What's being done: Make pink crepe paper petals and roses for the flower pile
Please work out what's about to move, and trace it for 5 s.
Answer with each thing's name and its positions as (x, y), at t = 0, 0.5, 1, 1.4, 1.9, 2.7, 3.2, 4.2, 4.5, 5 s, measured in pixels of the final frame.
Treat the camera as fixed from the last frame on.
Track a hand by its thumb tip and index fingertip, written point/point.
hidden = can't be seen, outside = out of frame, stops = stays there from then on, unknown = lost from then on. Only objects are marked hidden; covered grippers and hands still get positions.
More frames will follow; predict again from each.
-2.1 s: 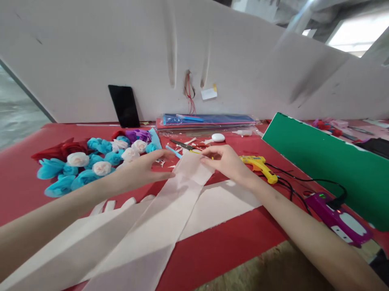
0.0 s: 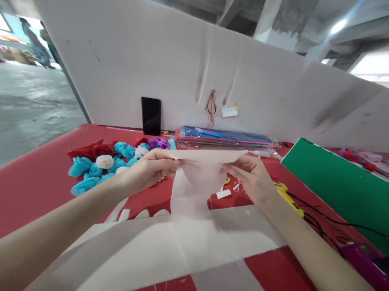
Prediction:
pale pink crepe paper strip: (198, 184) (202, 200) (201, 191) (203, 188) (206, 185) (234, 230) (239, 219) (207, 217) (211, 243) (210, 243)
right hand: (222, 167)/(219, 163) (227, 170)/(219, 168) (236, 168)/(223, 163) (232, 154)/(221, 152) (221, 170)/(224, 185) (231, 194)/(225, 199) (233, 186)/(232, 195) (213, 188)/(218, 195) (200, 191)/(209, 204) (202, 187)/(210, 201)

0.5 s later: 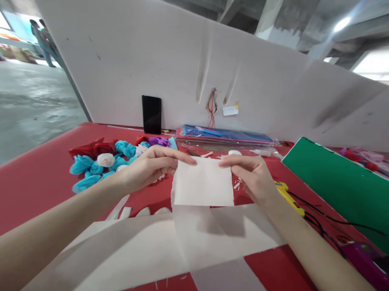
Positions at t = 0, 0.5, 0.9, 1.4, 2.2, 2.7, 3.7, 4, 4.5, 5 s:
pale pink crepe paper strip: (202, 198) (202, 190) (203, 187) (207, 184) (236, 228) (240, 217) (208, 215) (212, 241) (210, 241) (212, 216)
right hand: (228, 169)/(219, 167) (237, 167)/(224, 161) (233, 152)/(222, 150) (222, 169)/(225, 184) (232, 193)/(226, 197) (234, 185)/(233, 193) (214, 187)/(219, 193) (201, 189)/(209, 203) (203, 185)/(210, 199) (215, 163)/(218, 172)

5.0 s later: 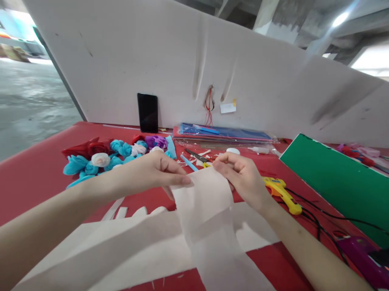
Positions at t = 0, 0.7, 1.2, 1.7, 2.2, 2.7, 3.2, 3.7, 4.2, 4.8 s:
pale pink crepe paper strip: (208, 214) (217, 202) (215, 194) (208, 185) (214, 184) (214, 207) (208, 204) (199, 190) (200, 189) (199, 178)
right hand: (211, 161)/(214, 170) (221, 158)/(222, 170) (227, 149)/(228, 165) (223, 163)/(219, 159) (232, 160)/(227, 159) (239, 164)/(231, 163) (237, 156)/(226, 164) (237, 150)/(225, 155) (237, 147)/(229, 142) (213, 167)/(220, 180)

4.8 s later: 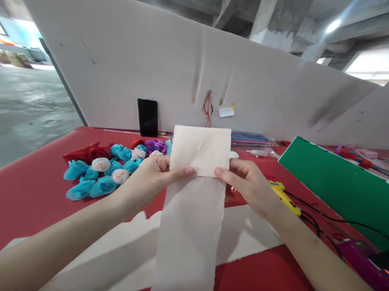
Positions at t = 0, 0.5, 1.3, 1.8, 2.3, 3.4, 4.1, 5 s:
pale pink crepe paper strip: (197, 182) (196, 182) (191, 211) (192, 228) (188, 222) (209, 196) (201, 183) (199, 213)
left hand: (198, 170)/(199, 180) (200, 167)/(198, 185) (191, 159)/(182, 179) (206, 187)/(207, 202) (195, 171)/(194, 185) (210, 191)/(205, 208) (201, 173)/(199, 186) (190, 164)/(203, 173)
right hand: (211, 171)/(218, 184) (206, 178)/(204, 184) (194, 217)/(201, 213) (200, 200)/(216, 212) (222, 193)/(246, 214) (229, 156)/(226, 168) (223, 176)/(222, 176) (220, 173)/(216, 175)

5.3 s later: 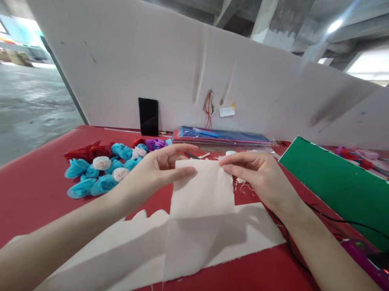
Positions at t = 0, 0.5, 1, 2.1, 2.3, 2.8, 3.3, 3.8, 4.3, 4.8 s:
pale pink crepe paper strip: (201, 204) (202, 188) (201, 184) (216, 157) (203, 179) (201, 193) (210, 232) (210, 229) (215, 204) (217, 189)
left hand: (200, 167)/(201, 152) (208, 186)/(205, 190) (207, 185)/(199, 188) (191, 165)/(186, 170) (183, 148)/(189, 172) (193, 166)/(190, 174) unknown
right hand: (221, 167)/(219, 166) (229, 155)/(230, 152) (233, 152)/(229, 139) (224, 177)/(223, 172) (216, 199)/(210, 193) (212, 209)/(214, 208) (206, 200)/(214, 207) (227, 184)/(237, 202) (216, 178)/(226, 193) (222, 167)/(225, 175)

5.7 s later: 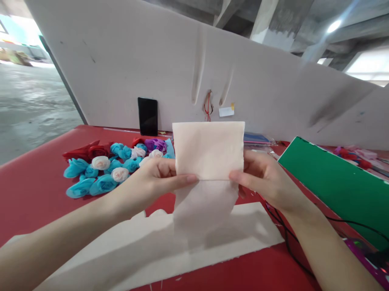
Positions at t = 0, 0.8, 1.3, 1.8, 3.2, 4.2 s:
pale pink crepe paper strip: (208, 166) (211, 151) (217, 193) (202, 199) (208, 175) (206, 173)
left hand: (202, 179)/(204, 192) (194, 162)/(198, 170) (190, 169)/(197, 163) unknown
right hand: (225, 174)/(225, 174) (227, 167)/(224, 160) (235, 170)/(229, 166) (240, 170)/(223, 174) (220, 164)/(217, 164) (220, 161)/(213, 156)

